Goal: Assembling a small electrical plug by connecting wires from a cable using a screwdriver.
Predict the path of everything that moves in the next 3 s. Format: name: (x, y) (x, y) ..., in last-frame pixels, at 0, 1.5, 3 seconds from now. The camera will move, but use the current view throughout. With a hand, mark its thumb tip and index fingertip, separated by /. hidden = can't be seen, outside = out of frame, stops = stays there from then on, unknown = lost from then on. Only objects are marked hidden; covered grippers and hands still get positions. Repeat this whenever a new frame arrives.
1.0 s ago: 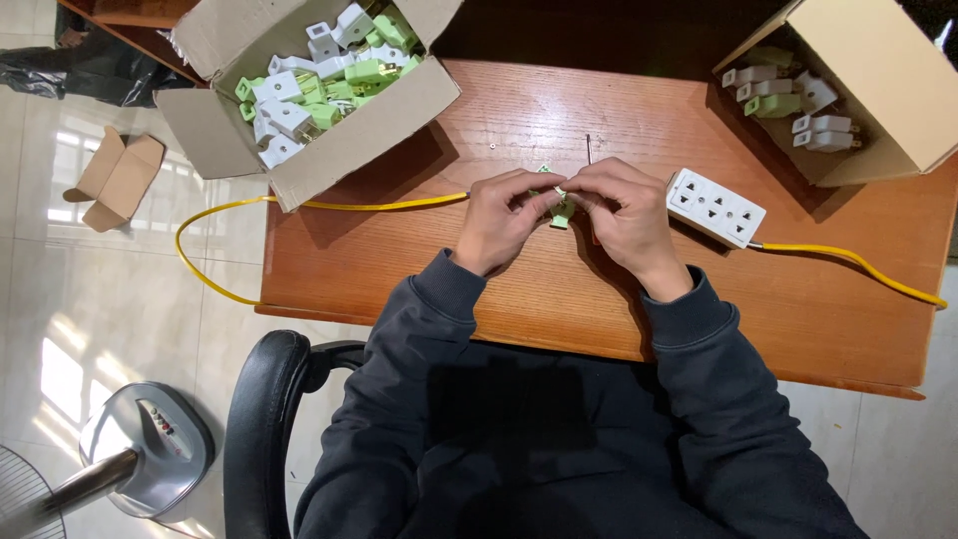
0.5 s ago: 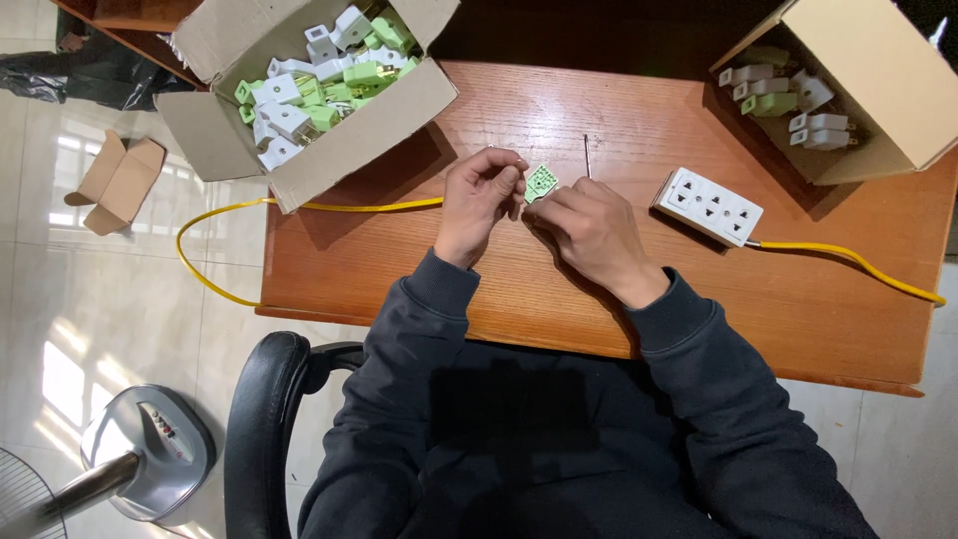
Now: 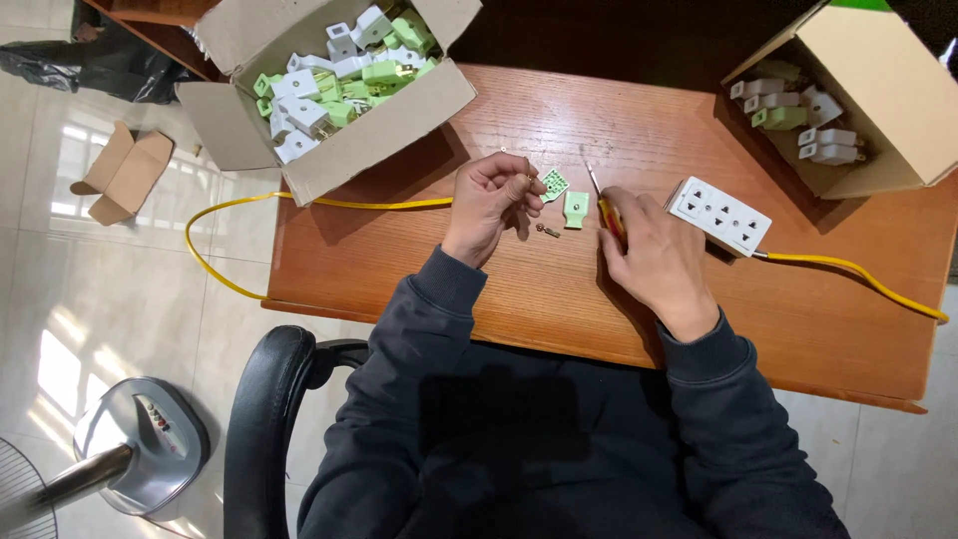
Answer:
yellow and red screwdriver: (603, 204) (619, 197) (632, 191)
left hand: (527, 175)/(533, 170) (542, 183)/(546, 172) (554, 199)/(552, 183)
right hand: (602, 233)/(608, 197) (647, 201)/(644, 193) (650, 195)/(650, 146)

